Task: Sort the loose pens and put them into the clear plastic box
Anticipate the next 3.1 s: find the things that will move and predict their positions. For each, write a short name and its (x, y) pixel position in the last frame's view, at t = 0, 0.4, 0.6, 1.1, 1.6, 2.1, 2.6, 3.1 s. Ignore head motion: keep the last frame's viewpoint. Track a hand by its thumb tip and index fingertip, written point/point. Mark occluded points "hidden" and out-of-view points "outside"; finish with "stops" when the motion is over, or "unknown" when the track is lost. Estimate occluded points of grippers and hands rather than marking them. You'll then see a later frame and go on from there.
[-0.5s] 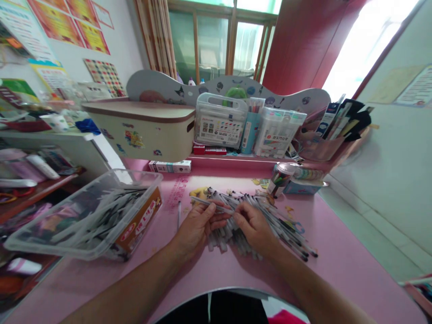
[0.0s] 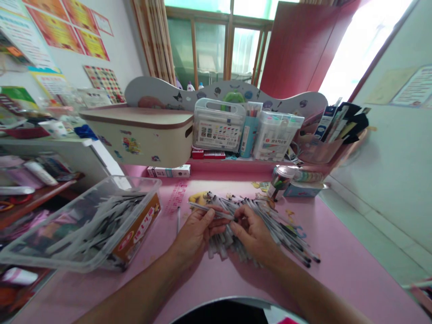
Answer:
translucent gray gel pen: (213, 212) (212, 211) (204, 207) (196, 208) (199, 207) (205, 209) (196, 208) (216, 234)
left hand: (218, 210)/(220, 211) (219, 208)/(219, 209) (206, 203)/(209, 205) (197, 199)/(200, 203) (197, 201)/(201, 200) (205, 201)/(210, 203) (202, 205)/(202, 200) (215, 213)/(217, 219)
right hand: (232, 222)/(233, 224) (232, 219)/(230, 229) (232, 223)/(231, 226) (197, 295)/(197, 290) (218, 233)/(219, 230) (219, 227)/(224, 231) (239, 212)/(244, 222) (236, 233)/(228, 229)

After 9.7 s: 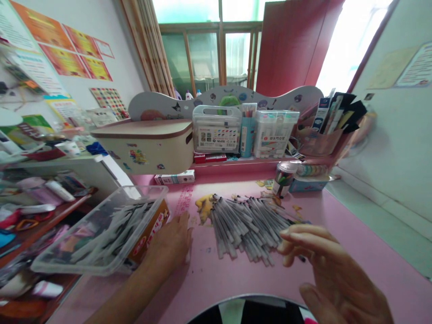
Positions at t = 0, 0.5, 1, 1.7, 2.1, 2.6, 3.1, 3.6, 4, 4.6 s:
translucent gray gel pen: (188, 245) (202, 226) (222, 205) (214, 204) (225, 240) (220, 212) (221, 210) (220, 209) (220, 208) (215, 205)
left hand: (187, 229)/(189, 220) (209, 225)/(209, 215) (234, 207)/(235, 210) (224, 206)/(228, 216) (238, 225)/(242, 218) (231, 213)/(234, 208) (227, 206)/(229, 207) (225, 206)/(227, 207) (225, 205)/(227, 206) (215, 199)/(219, 203)
right hand: (300, 272)/(292, 239) (237, 248)/(225, 237) (232, 219)/(220, 216) (241, 217)/(233, 214) (249, 203)/(249, 217) (249, 202)/(252, 217) (245, 209)/(248, 221) (242, 213)/(243, 215) (242, 212)/(240, 215) (245, 218)/(247, 213)

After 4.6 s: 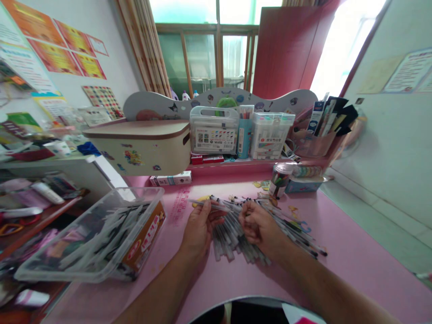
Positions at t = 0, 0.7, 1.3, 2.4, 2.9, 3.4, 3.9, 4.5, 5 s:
translucent gray gel pen: (213, 206) (202, 207) (232, 236) (187, 194) hidden hidden hidden hidden hidden
translucent gray gel pen: hidden hidden hidden hidden hidden hidden (213, 241) (204, 214) (211, 209)
left hand: (212, 200)/(216, 204) (207, 200)/(210, 199) (230, 218)/(236, 216) (200, 207)/(201, 196) unknown
right hand: (243, 219)/(244, 214) (244, 210)/(248, 219) (241, 220)/(234, 219) (246, 228)/(234, 217) (243, 226)/(232, 216) (243, 223)/(234, 210) (239, 228)/(231, 216) (237, 229)/(229, 217) (235, 226)/(227, 221)

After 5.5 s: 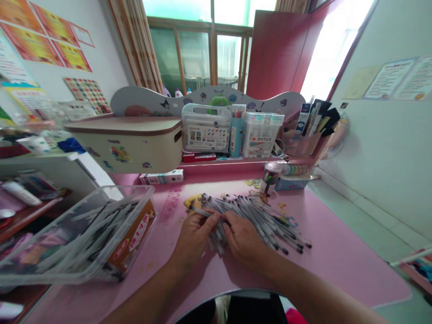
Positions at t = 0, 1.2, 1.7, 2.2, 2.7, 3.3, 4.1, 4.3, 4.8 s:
translucent gray gel pen: (204, 213) (204, 215) (210, 224) (204, 231) (207, 210) stops
left hand: (220, 215)/(220, 218) (217, 218)/(218, 222) (217, 216)/(216, 208) (216, 220)/(220, 218) (206, 205)/(212, 206) (208, 205)/(213, 208) (209, 206)/(212, 208) (204, 203)/(208, 206) (197, 200)/(205, 205)
right hand: (223, 224)/(219, 229) (219, 226)/(218, 238) (232, 212)/(224, 207) (230, 204)/(238, 220) (228, 212)/(228, 210) (230, 209)/(232, 221) (228, 209)/(230, 223) (227, 216)/(229, 218) (224, 221)/(229, 225)

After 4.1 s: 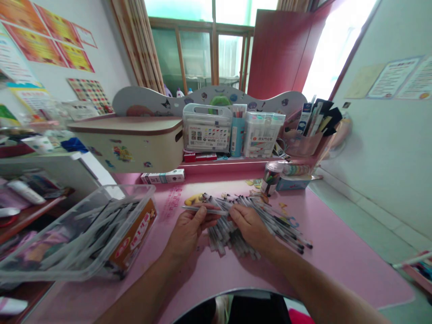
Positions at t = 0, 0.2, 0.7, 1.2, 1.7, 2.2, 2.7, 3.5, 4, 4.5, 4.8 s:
translucent gray gel pen: (207, 211) (207, 209) (205, 212) (203, 214) (214, 232) (216, 236) (197, 217) (125, 185) hidden hidden hidden
left hand: (209, 205)/(213, 208) (205, 203)/(208, 206) (198, 200)/(205, 205) (205, 207)/(205, 205) (219, 224)/(224, 217) (218, 225)/(223, 214) (206, 211)/(207, 207) (119, 192)/(128, 190) (136, 196)/(142, 187) unknown
right hand: (229, 209)/(230, 223) (227, 216)/(230, 217) (224, 221)/(230, 225) (229, 215)/(230, 226) (231, 221)/(223, 218) (229, 225)/(219, 206) (231, 219)/(228, 218) (230, 223)/(231, 223) stops

